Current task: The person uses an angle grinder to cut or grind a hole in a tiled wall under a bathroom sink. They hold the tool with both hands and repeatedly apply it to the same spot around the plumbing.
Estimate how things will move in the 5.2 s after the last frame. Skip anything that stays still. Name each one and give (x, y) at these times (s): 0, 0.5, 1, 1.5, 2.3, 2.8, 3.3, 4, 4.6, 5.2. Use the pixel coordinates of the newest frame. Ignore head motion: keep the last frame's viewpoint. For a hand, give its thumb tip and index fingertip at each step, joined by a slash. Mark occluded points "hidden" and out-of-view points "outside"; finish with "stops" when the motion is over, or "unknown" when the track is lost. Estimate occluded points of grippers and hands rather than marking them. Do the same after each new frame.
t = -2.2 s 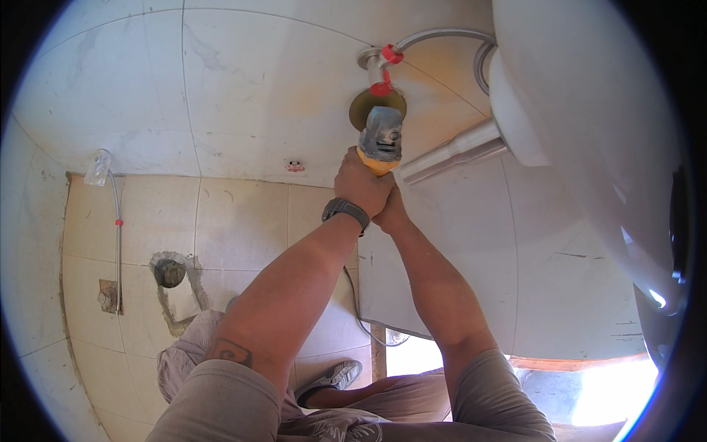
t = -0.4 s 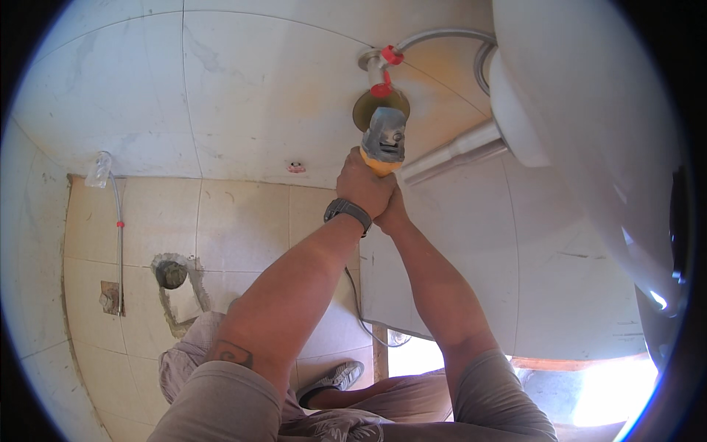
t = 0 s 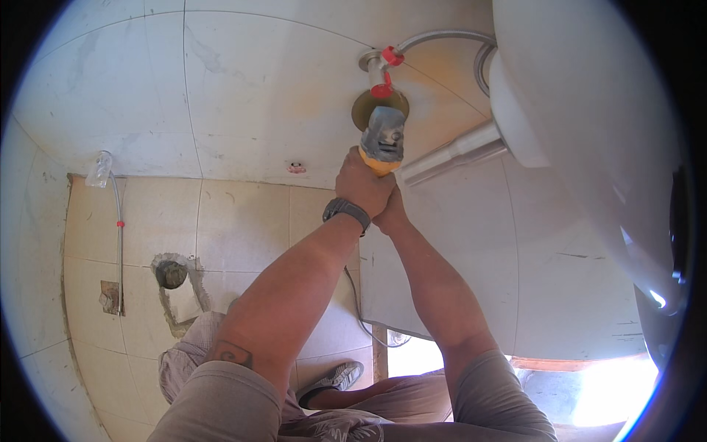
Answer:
yellow and black angle grinder: (381, 155) (380, 154) (383, 154) (383, 154) (384, 153) (390, 175) (376, 160) (380, 173) (372, 171) (372, 169)
left hand: (390, 176)/(364, 156) (391, 176)/(365, 156) (389, 176)/(363, 153) (391, 176)/(365, 155) (392, 176)/(366, 154) (395, 195)/(372, 175) (383, 180)/(358, 161) (382, 192)/(362, 170) (375, 191)/(356, 169) (377, 187)/(355, 166)
right hand: (353, 198)/(365, 179) (350, 200)/(365, 176) (350, 199)/(366, 174) (351, 201)/(367, 176) (352, 200)/(369, 175) (355, 213)/(372, 191) (348, 201)/(360, 177) (354, 205)/(360, 189) (346, 205)/(354, 187) (345, 205)/(356, 184)

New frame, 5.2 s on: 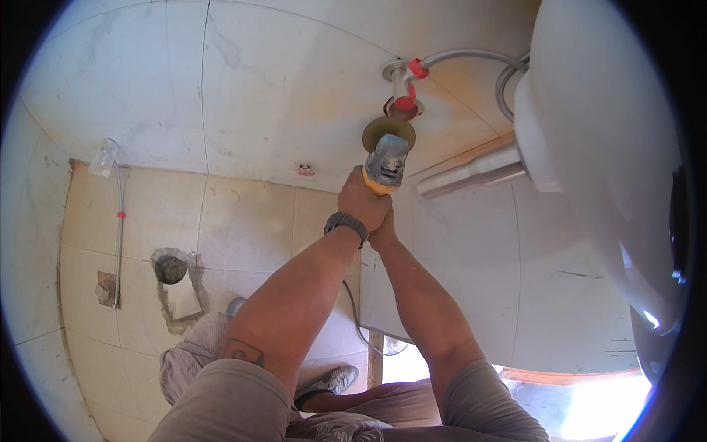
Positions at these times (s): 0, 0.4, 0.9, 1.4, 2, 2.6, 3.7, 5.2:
yellow and black angle grinder: (382, 177) (382, 177) (389, 182) (350, 220) (291, 222) (312, 201) (318, 194) (332, 203)
left hand: (387, 196)/(366, 174) (386, 197)/(367, 174) (392, 202)/(375, 180) (373, 241)/(353, 237) (314, 232)/(309, 218) (349, 222)/(338, 205) (358, 217)/(345, 204) (352, 224)/(344, 217)
right hand: (353, 211)/(365, 191) (352, 211)/(364, 190) (354, 214)/(368, 195) (354, 271)/(369, 253) (342, 346)/(324, 319) (397, 287)/(413, 259) (404, 165)/(409, 152) (347, 302)/(327, 317)

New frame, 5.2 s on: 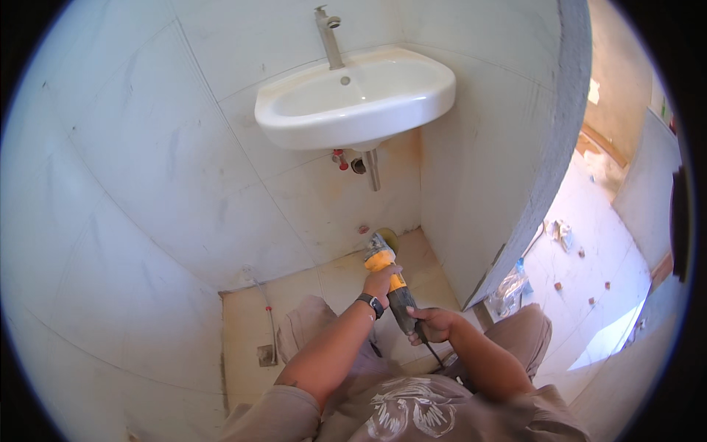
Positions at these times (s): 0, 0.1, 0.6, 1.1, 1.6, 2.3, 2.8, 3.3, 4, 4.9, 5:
yellow and black angle grinder: (381, 261) (384, 262) (384, 244) (374, 220) (374, 224) (379, 224) stops
left hand: (398, 267)/(394, 266) (401, 269)/(399, 268) (400, 250)/(384, 249) (381, 229)/(364, 225) (379, 233)/(364, 227) (382, 233)/(367, 226) stops
right hand: (409, 309)/(404, 325) (410, 308)/(407, 324) (383, 280)/(400, 266) (373, 253)/(377, 239) (368, 253)/(374, 238) (373, 254)/(376, 238) (378, 252)/(379, 239) (376, 251)/(377, 238) (382, 246)/(381, 239) stops

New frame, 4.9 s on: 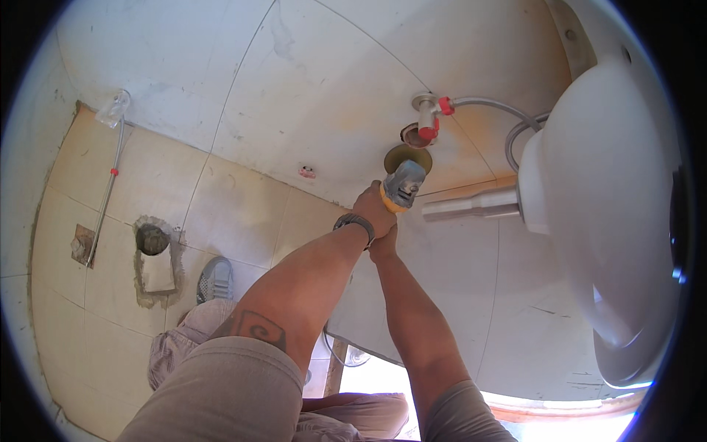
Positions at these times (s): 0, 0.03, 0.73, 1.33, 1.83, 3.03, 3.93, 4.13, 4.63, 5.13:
right hand: (366, 219)/(376, 207) (366, 219)/(375, 207) (371, 217)/(378, 204) (365, 221)/(380, 205) (362, 223)/(380, 205) (368, 221)/(383, 212) (368, 225)/(390, 211) stops

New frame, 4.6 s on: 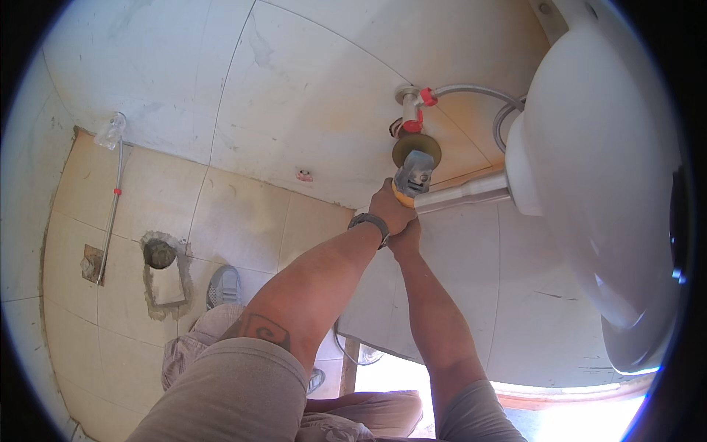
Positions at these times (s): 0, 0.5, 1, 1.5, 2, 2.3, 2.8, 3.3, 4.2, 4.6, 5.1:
yellow and black angle grinder: (409, 190) (408, 191) (405, 190) (403, 189) (404, 188) (404, 189) (406, 186) (405, 188) (292, 206) (272, 152) (270, 171)
left hand: (412, 212)/(395, 187) (412, 212)/(395, 187) (416, 213)/(393, 186) (416, 212)/(393, 186) (416, 211)/(393, 184) (416, 210)/(393, 184) (419, 207)/(394, 181) (412, 211)/(391, 185) (318, 227)/(302, 211) (302, 179)/(294, 158) (297, 188)/(290, 175)
right hand: (379, 220)/(398, 207) (378, 221)/(399, 208) (378, 221)/(397, 209) (377, 220)/(396, 208) (376, 219)/(395, 207) (375, 218)/(395, 206) (378, 216)/(394, 205) (372, 219)/(393, 205) (444, 365)/(422, 319) unknown

